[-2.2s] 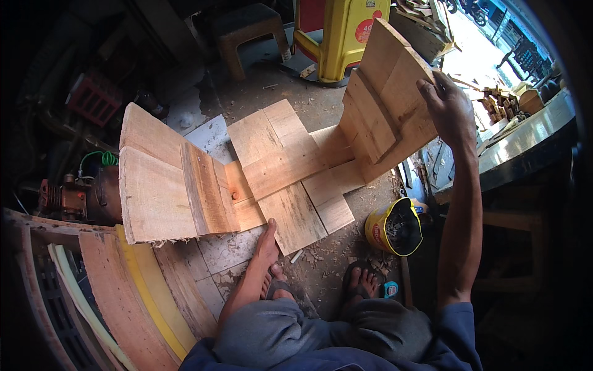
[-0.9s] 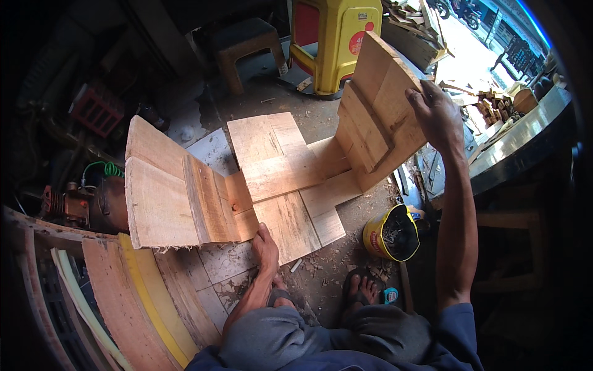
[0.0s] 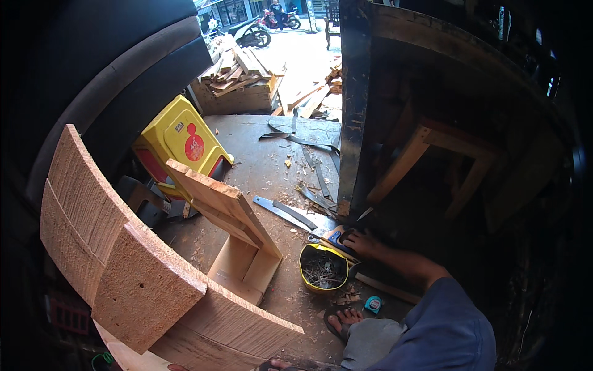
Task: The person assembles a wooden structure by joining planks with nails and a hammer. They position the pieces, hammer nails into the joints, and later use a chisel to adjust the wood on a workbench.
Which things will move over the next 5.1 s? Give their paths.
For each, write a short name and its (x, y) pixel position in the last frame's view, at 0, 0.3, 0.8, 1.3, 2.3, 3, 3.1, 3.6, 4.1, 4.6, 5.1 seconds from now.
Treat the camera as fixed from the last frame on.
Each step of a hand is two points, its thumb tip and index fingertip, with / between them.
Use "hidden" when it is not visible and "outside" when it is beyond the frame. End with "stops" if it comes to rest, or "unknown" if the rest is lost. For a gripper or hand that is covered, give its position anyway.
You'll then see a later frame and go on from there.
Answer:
wooden plank panel with cross batten: (144, 278) (128, 229) (264, 13) (409, 19) (376, 21) (386, 25) (386, 24) (387, 29) (385, 33) (378, 37) (379, 41)
hand saw with blue handle: (310, 223) (324, 215) (416, 231) (550, 289) (567, 174) (477, 112) (480, 101) (464, 91) (478, 61) (444, 71) (480, 82)
left hand: (164, 358)/(173, 346) (148, 330)/(163, 318) (104, 38)/(127, 79) outside (402, 17)/(385, 13) (405, 18)/(403, 17) (405, 18)/(404, 16) (400, 21)/(399, 20) (395, 25)/(397, 22) (394, 26)/(397, 24) (393, 31)/(393, 29)
right hand: (354, 250)/(344, 244) (361, 243)/(357, 229) (499, 259)/(490, 261) unknown

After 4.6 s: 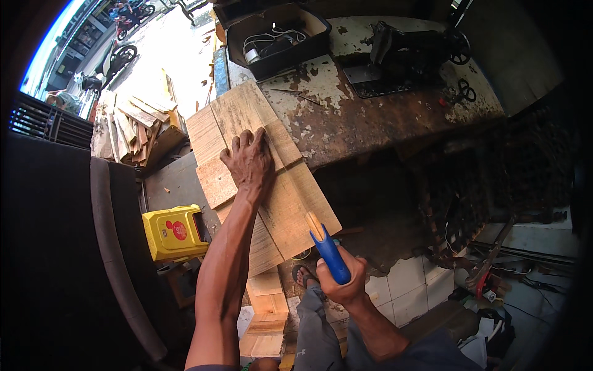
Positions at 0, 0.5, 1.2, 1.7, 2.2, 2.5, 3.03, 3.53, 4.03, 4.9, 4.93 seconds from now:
hand saw with blue handle: (303, 206) (320, 239) (324, 214) (315, 196) (316, 202) (304, 185) (337, 231) (310, 177) (325, 210) (321, 196) (311, 180)
right hand: (328, 268)/(332, 269) (341, 301)/(346, 297) (352, 289)/(352, 288) (344, 270)/(345, 268) (352, 276)/(354, 276) (333, 244)/(339, 249) (359, 284)/(362, 286) (343, 242)/(349, 249) (354, 270)/(360, 276) (358, 267)/(363, 269) (351, 256)/(356, 259)

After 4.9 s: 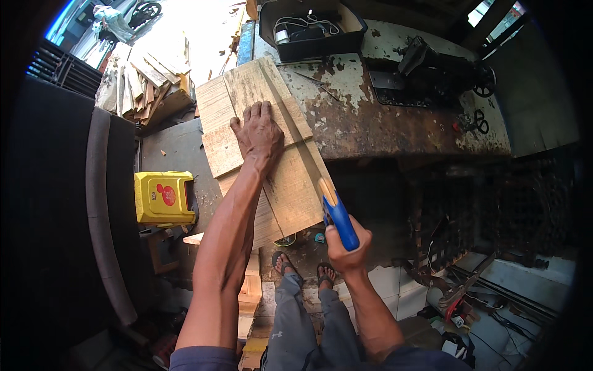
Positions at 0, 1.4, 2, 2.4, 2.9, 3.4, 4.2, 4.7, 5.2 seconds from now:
wooden plank panel with cross batten: (264, 146) (261, 141) (263, 141) (262, 139) (259, 140) (262, 136) (259, 134) (260, 133) (258, 127)
hand saw with blue handle: (313, 170) (313, 168) (329, 213) (318, 184) (314, 188) (325, 201) (306, 164) (331, 218) (309, 161)
left hand: (268, 123)/(267, 108) (269, 113)/(267, 102) (265, 114)/(263, 102) (266, 112)/(265, 100) (261, 111)/(259, 97) (262, 110)/(260, 96) (259, 108)/(258, 96) stops
right hand: (339, 251)/(343, 255) (338, 243)/(341, 244) (344, 269)/(347, 274) (338, 244)/(341, 251) (338, 246)/(341, 252) (343, 259)/(344, 257) (332, 231)/(338, 239) (344, 260)/(346, 267) (337, 236)/(342, 243)

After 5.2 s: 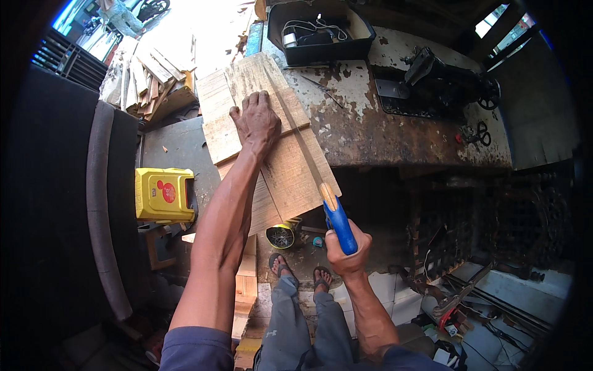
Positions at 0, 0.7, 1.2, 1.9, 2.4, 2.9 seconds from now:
wooden plank panel with cross batten: (263, 133) (261, 133) (262, 132) (269, 145) stops
hand saw with blue handle: (313, 172) (318, 199) (325, 218) (329, 200) (341, 233) (330, 202)
left hand: (266, 110)/(265, 98) (264, 108)/(263, 97) (264, 106)/(263, 94) (274, 118)/(271, 108) stops
right hand: (337, 247)/(341, 255) (342, 274)/(343, 277) (343, 294)/(344, 291) (355, 272)/(359, 277) (359, 289)/(361, 290) (348, 274)/(350, 275)

